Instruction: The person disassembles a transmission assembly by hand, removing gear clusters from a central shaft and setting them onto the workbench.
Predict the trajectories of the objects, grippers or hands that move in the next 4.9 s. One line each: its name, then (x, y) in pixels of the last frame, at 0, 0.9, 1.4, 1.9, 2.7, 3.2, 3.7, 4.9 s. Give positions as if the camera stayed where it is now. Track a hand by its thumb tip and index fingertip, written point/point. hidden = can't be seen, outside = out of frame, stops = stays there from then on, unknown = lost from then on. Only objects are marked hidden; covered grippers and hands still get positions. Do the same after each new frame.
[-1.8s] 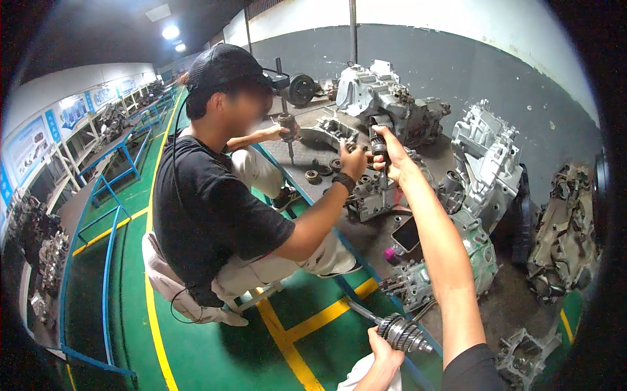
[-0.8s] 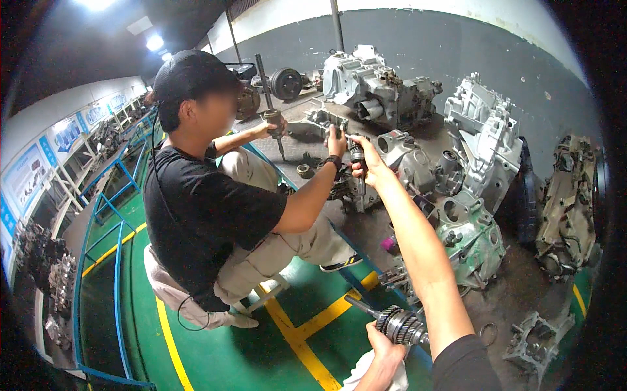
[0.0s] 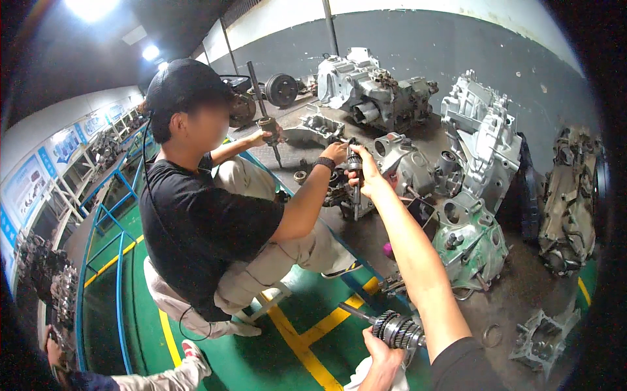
long shaft with gear cluster: (396, 329) (402, 329) (409, 329) (424, 332) (441, 339) (442, 341) (436, 339) (437, 339)
short shaft with hollow gear head: (355, 165) (499, 149) (569, 303) (520, 356) (516, 347) stops
left hand: (373, 325)/(392, 312) (383, 322)/(398, 316) (392, 320)/(410, 319) (409, 324)/(419, 331) (424, 332)/(438, 331) (427, 333)/(435, 338) (418, 332)/(433, 328) (421, 333)/(432, 333)
right hand: (354, 144)/(349, 157) (506, 110)/(485, 119) (581, 296)/(558, 295) (523, 357)/(513, 350) (518, 346)/(511, 339) (520, 345)/(509, 341) stops

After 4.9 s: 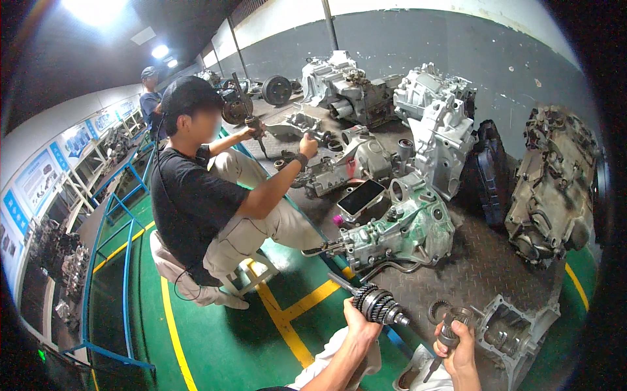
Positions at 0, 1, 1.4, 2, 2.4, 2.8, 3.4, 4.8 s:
long shaft with gear cluster: (375, 303) (375, 304) (376, 304) (376, 304) (374, 304) (372, 304) (372, 304) (356, 301)
short shaft with hollow gear head: (455, 326) (447, 327) (446, 328) (446, 327) (441, 323) (442, 329) (444, 330) (399, 227)
left hand: (359, 294)/(369, 295) (357, 295)/(371, 290) (359, 296)/(373, 291) (357, 295)/(373, 289) (357, 295)/(370, 292) (354, 295)/(370, 289) (355, 295)/(370, 292) (339, 290)/(355, 287)
right hand: (457, 323)/(448, 319) (450, 324)/(441, 320) (449, 322)/(435, 333) (448, 326)/(439, 322) (447, 327)/(438, 322) (445, 327)/(436, 323) (447, 328)/(438, 324) (380, 249)/(396, 216)

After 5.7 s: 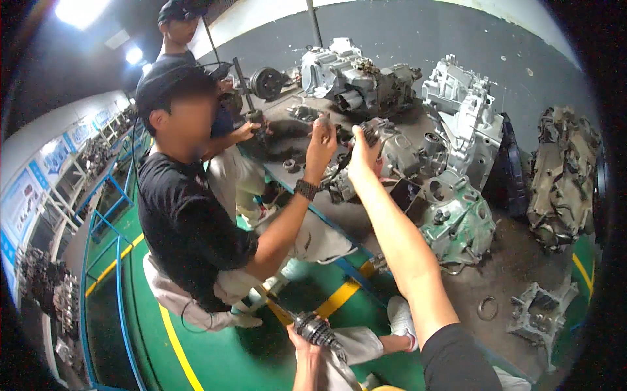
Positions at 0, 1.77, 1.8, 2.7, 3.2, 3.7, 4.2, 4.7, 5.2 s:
long shaft with gear cluster: (312, 327) (318, 319) (319, 320) (463, 273) (465, 281) (458, 284) (440, 287) (448, 291) (447, 289)
short shaft with hollow gear head: (367, 135) (539, 342) (534, 349) (521, 327) (543, 299) (512, 298) (479, 307) (474, 305) (482, 308)
left hand: (296, 321)/(311, 314) (296, 314)/(312, 304) (297, 314)/(313, 304) (451, 259)/(475, 252) (449, 262)/(471, 255) (437, 274)/(455, 258) (413, 284)/(428, 262) (422, 287)/(433, 263) (420, 284)/(431, 261)
right hand: (364, 128)/(374, 134) (527, 350)/(543, 319) (519, 359)/(535, 330) (513, 339)/(520, 318) (544, 301)/(539, 290) (503, 312)/(509, 286) (469, 321)/(484, 289) (470, 317)/(480, 285) (473, 321)/(484, 283)

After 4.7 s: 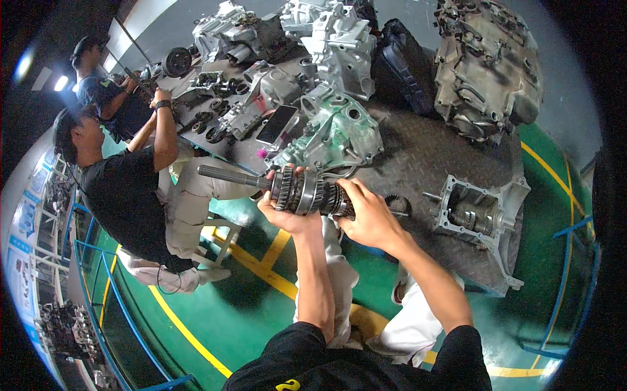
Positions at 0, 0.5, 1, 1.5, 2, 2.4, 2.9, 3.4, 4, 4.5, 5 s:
long shaft with gear cluster: (303, 192) (308, 191) (307, 191) (311, 190) (292, 192) (300, 191) (291, 194) (301, 192) (317, 191) (312, 192) (294, 192)
short shaft with hollow gear head: (344, 202) (349, 204) (348, 203) (357, 200) (384, 196) (374, 205) (361, 211) (351, 208) (352, 205) (357, 207) (363, 211)
left hand: (268, 193)/(274, 169) (273, 191)/(281, 169) (277, 190)/(285, 168) (281, 191)/(295, 169) (269, 186)/(278, 174) (275, 191)/(285, 171) (264, 196)/(269, 174) (271, 191)/(278, 171) (286, 185)/(298, 165) (283, 186)/(294, 167) (273, 190)/(286, 169)
right hand: (345, 215)/(343, 180) (342, 218)/(342, 177) (336, 216)/(342, 179) (346, 214)/(355, 180) (373, 215)/(377, 178) (365, 223)/(368, 187) (351, 221)/(358, 191) (338, 221)/(344, 188) (332, 219)/(344, 183) (343, 220)/(356, 190) (351, 228)/(356, 195)

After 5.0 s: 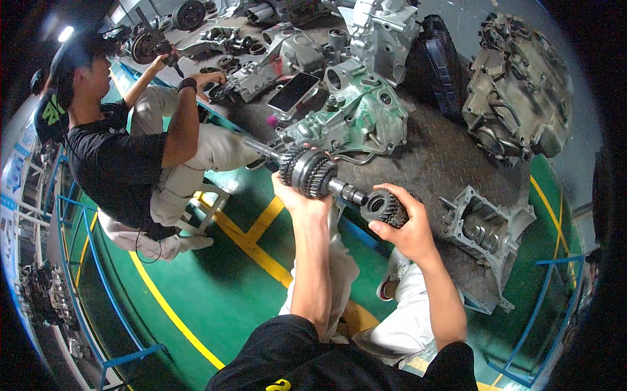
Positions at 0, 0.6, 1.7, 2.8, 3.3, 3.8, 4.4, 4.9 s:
long shaft with gear cluster: (306, 172) (300, 171) (307, 171) (300, 171) (322, 174) (325, 169) (324, 174) (349, 178)
short shaft with hollow gear head: (385, 209) (413, 229) (452, 210) (426, 199) (424, 211) (425, 212) (410, 221) (410, 228)
left hand: (281, 166)/(300, 145) (280, 163)/(294, 146) (288, 158)/(291, 171) (282, 165)/(298, 149) (300, 168)/(313, 158) (303, 162)/(312, 158) (301, 164)/(315, 153) (314, 166)/(334, 156)
right hand: (370, 226)/(379, 190) (384, 257)/(421, 202) (487, 205)/(446, 170) (459, 184)/(420, 167) (447, 195)/(424, 185) (445, 188)/(420, 193) (412, 205)/(398, 204) (407, 219)/(399, 214)

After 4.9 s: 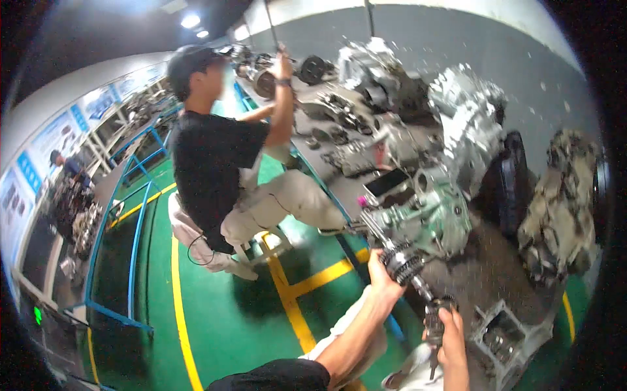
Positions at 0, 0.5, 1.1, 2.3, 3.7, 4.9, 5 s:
long shaft with gear cluster: (403, 265) (398, 257) (392, 255) (389, 259) (396, 267) stops
short shaft with hollow gear head: (438, 319) (438, 316) (446, 314) (424, 321) (430, 326) stops
right hand: (438, 310)/(433, 305) (446, 299)/(438, 301) (459, 293)/(446, 302) (422, 320)/(420, 308) (432, 333)/(425, 314) (431, 332)/(431, 310) (430, 334)/(431, 311)

